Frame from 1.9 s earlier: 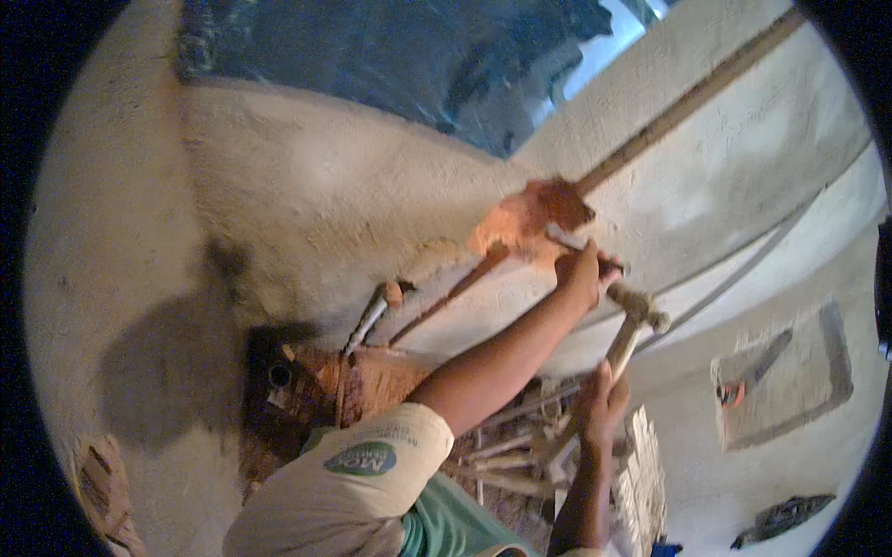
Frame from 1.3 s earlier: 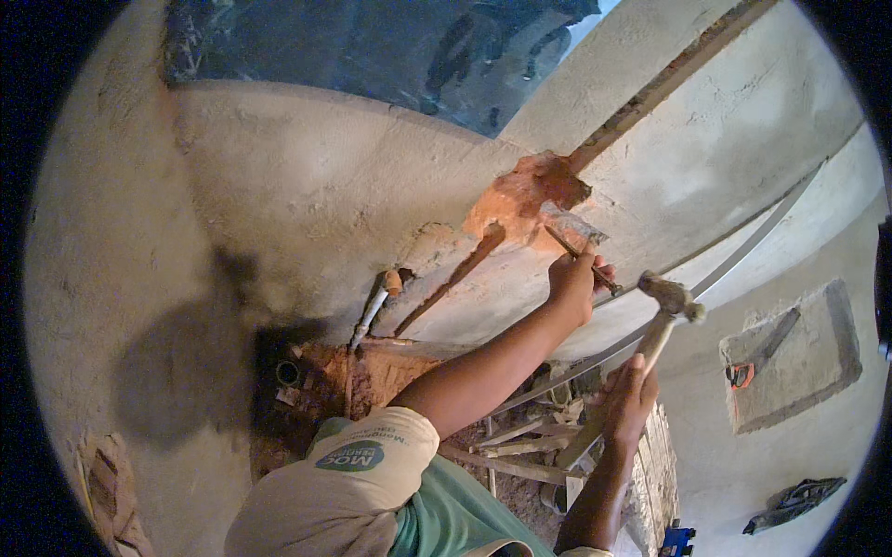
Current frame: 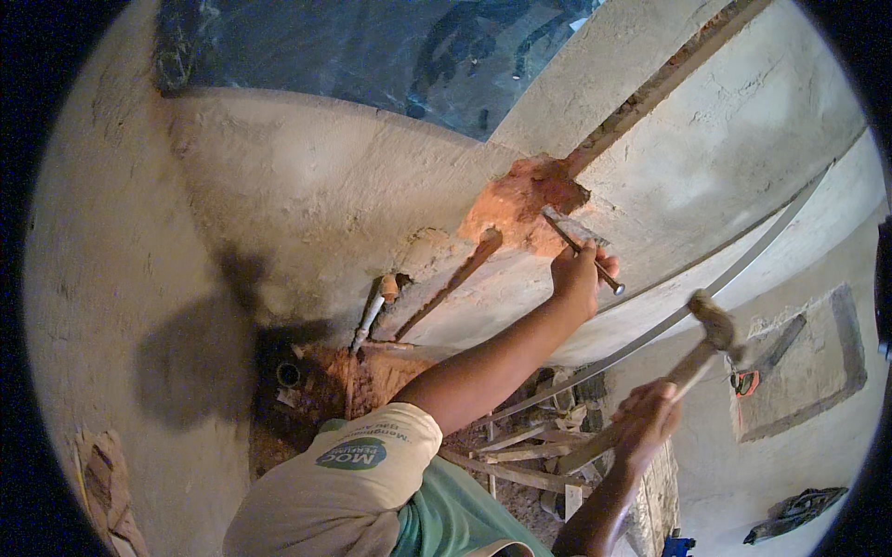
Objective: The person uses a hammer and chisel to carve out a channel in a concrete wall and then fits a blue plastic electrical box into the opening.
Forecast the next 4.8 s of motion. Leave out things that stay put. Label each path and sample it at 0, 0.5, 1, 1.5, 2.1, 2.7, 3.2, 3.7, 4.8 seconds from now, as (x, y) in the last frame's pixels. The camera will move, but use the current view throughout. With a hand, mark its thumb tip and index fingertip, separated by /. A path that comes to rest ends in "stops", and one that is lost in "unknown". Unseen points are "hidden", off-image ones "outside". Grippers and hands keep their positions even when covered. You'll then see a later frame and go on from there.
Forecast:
wooden-handled hammer: (689, 369) (650, 332) (768, 432) (653, 393) (554, 369) (552, 392) (570, 404) (629, 427) (626, 349)
thin steel chisel: (583, 252) (588, 242) (589, 252) (550, 281) (496, 249) (483, 261) (506, 285) (517, 250) (520, 242)
left hand: (594, 242)/(598, 248) (595, 229)/(603, 235) (593, 239)/(600, 243) (560, 273)/(563, 277) (499, 236)/(505, 242) (491, 254)/(499, 262) (515, 270)/(519, 279) (515, 228)/(524, 239) (528, 232)/(529, 236)
right hand: (676, 388)/(653, 391) (638, 347)/(621, 364) (747, 429)/(721, 393) (638, 408)/(615, 410) (545, 386)/(536, 380) (538, 402)/(531, 398) (561, 416)/(547, 413) (603, 420)/(589, 397) (610, 371)/(596, 375)

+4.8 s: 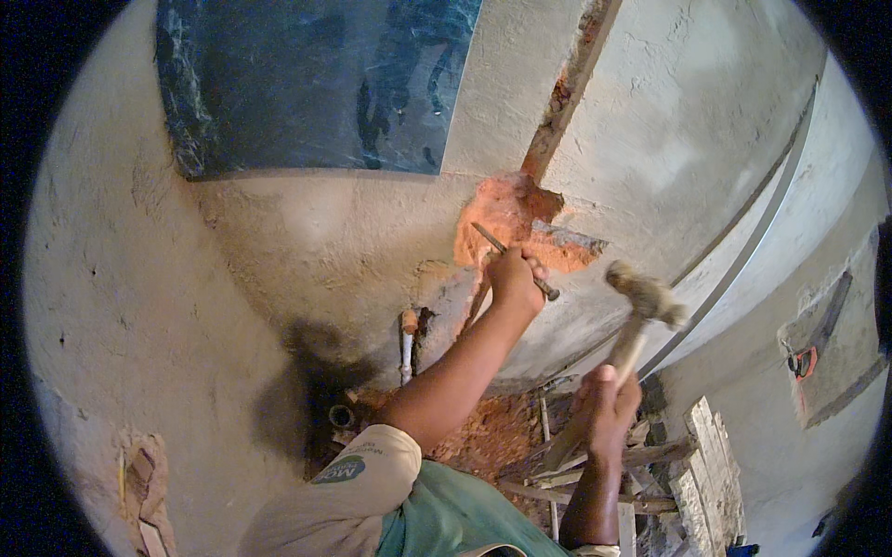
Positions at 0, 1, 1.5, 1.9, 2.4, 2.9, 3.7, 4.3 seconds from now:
wooden-handled hammer: (626, 345) (606, 275) (549, 338) (551, 397) (581, 405) (723, 470) (713, 488) (706, 475)
thin steel chisel: (514, 260) (541, 208) (564, 309) (574, 376) (624, 381) (674, 428) (725, 480) hidden
blue and black plastic box: (736, 551) (736, 551) (736, 551) (736, 551) (736, 551) outside (746, 556) (678, 417)
left hand: (521, 250)/(521, 253) (501, 181)/(500, 180) (490, 271)/(495, 269) (573, 394)/(572, 386) (622, 408)/(620, 395) (728, 486)/(733, 466) (711, 496)/(726, 473) (705, 426)/(695, 389)
right hand: (608, 370)/(600, 378) (598, 297)/(596, 311) (568, 374)/(575, 378) (576, 436)/(571, 437) outside outside outside (659, 445)/(702, 440)

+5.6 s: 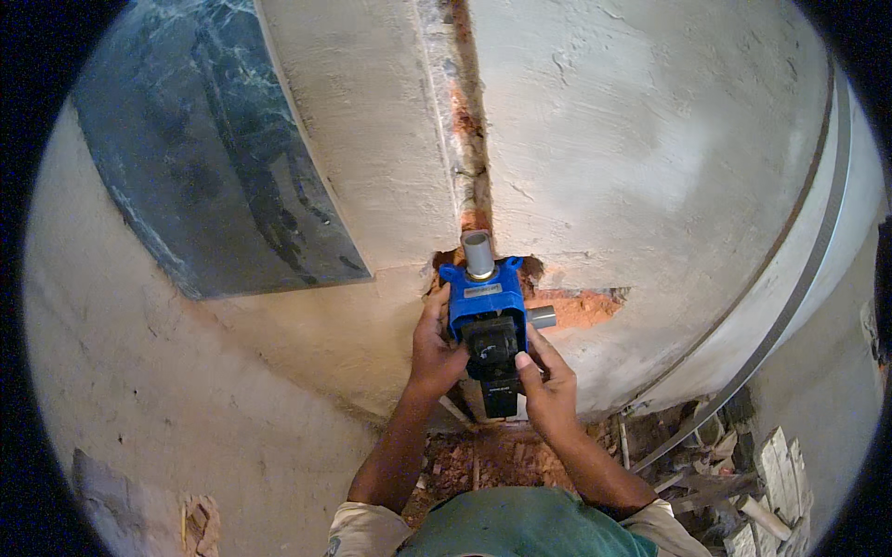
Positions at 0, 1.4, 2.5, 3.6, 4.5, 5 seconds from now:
blue and black plastic box: (486, 317) (479, 309) (489, 299) (514, 275) (508, 281) (510, 286)
left hand: (485, 331)/(463, 286) (458, 322)/(448, 294) (463, 331)/(452, 314) (519, 357)/(475, 335) (538, 357)/(491, 332) (535, 352)/(486, 338)
right hand: (522, 358)/(527, 332) (517, 333)/(519, 317) (523, 331)/(523, 313) (549, 290)/(541, 248) (507, 351)/(503, 279) (511, 351)/(504, 291)

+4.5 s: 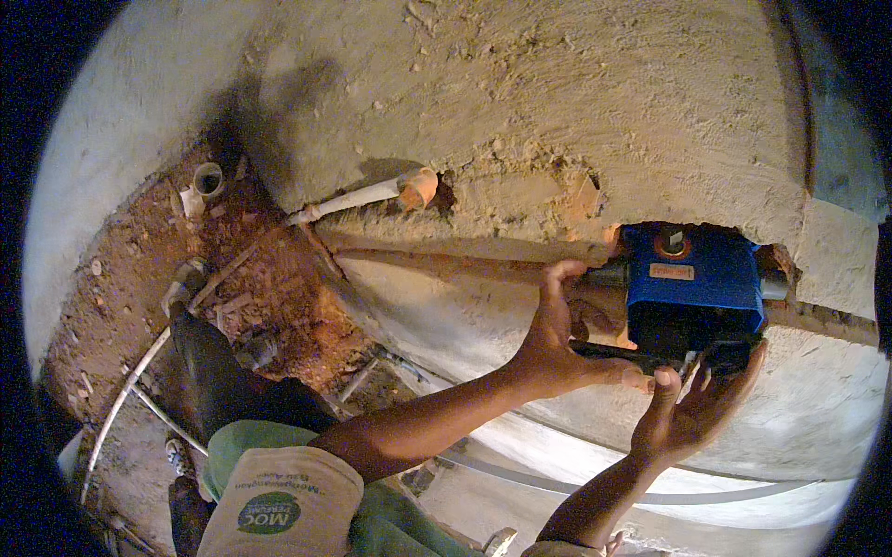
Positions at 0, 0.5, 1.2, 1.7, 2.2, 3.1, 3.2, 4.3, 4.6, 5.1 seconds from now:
blue and black plastic box: (693, 295) (692, 299) (683, 285) (682, 269) (683, 262) (707, 306) (699, 301) (699, 321) (705, 323) (721, 320)
left hand: (631, 380)/(595, 271) (623, 365)/(591, 271) (609, 334)/(595, 287) (611, 328)/(581, 307) (584, 312)/(584, 292) (770, 321)/(779, 253) (777, 330)/(787, 266) (760, 290)/(771, 263) (761, 285)/(757, 264) (792, 307)/(795, 268)
right hand: (670, 365)/(762, 347) (660, 363)/(756, 354) (626, 353)/(673, 345) (629, 354)/(664, 339) (625, 377)/(647, 348) (561, 356)/(572, 330) (567, 357)/(574, 329) (624, 359)/(644, 345) (656, 355)/(668, 335) (659, 338)/(670, 314)

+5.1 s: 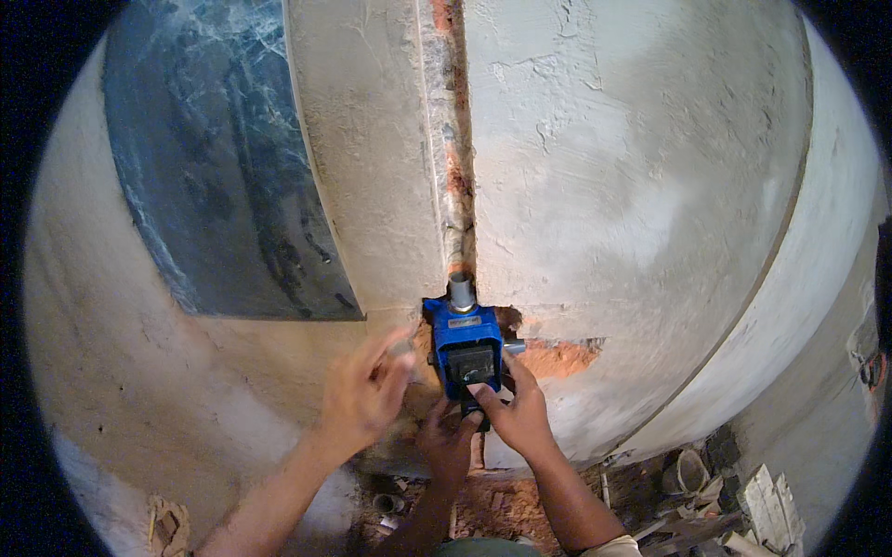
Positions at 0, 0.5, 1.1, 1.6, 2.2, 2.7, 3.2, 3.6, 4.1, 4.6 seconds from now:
blue and black plastic box: (468, 351) (474, 347) (494, 334) (486, 361) (485, 398) (622, 508) hidden hidden hidden hidden
left hand: (407, 359)/(402, 337) (415, 456)/(407, 442) (354, 490)/(357, 479) (429, 359)/(447, 345) (302, 457)/(319, 447) (551, 549)/(546, 508) outside outside unknown
right hand: (477, 387)/(499, 351) (479, 381)/(496, 353) (449, 368)/(518, 337) (464, 391)/(515, 373) (444, 441)/(521, 412) (589, 556)/(680, 534) unknown

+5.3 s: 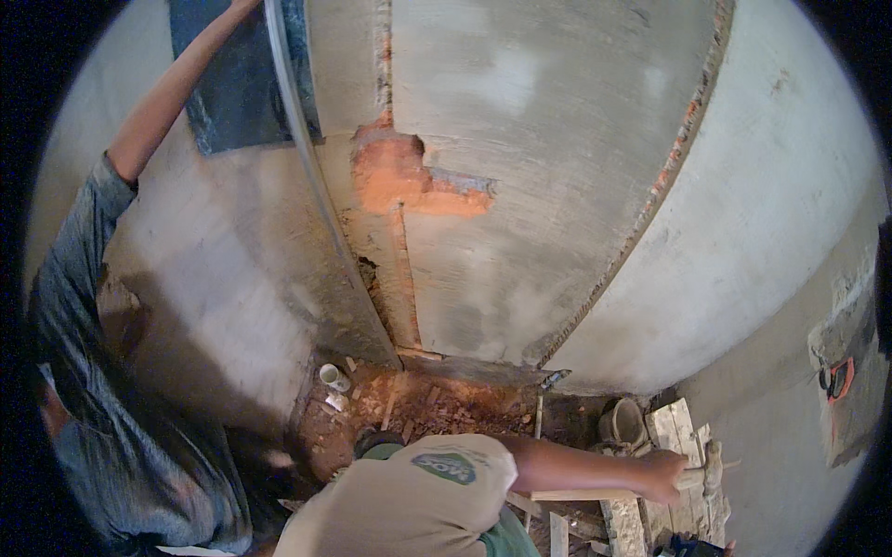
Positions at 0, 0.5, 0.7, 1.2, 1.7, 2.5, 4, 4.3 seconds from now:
wooden-handled hammer: (662, 483) (584, 374) (515, 344) (463, 336) (464, 310) (426, 231) (439, 283) (453, 223)
thin steel chisel: hidden (608, 315) (547, 274) (387, 215) (402, 144) (413, 119) (421, 148) (419, 147)
left hand: (673, 490)/(680, 470) (603, 384)/(597, 358) (529, 351)/(529, 328) (380, 210)/(397, 210) (404, 129)/(406, 134) (412, 105)/(405, 111) (411, 128)/(409, 133) (415, 122)/(411, 127)
right hand: (734, 541)/outside (609, 459)/(623, 442) (492, 399)/(506, 386) (426, 359)/(451, 358) (452, 350)/(474, 334) (431, 277)/(470, 213) (473, 342)/(488, 264) (457, 250)/(458, 262)

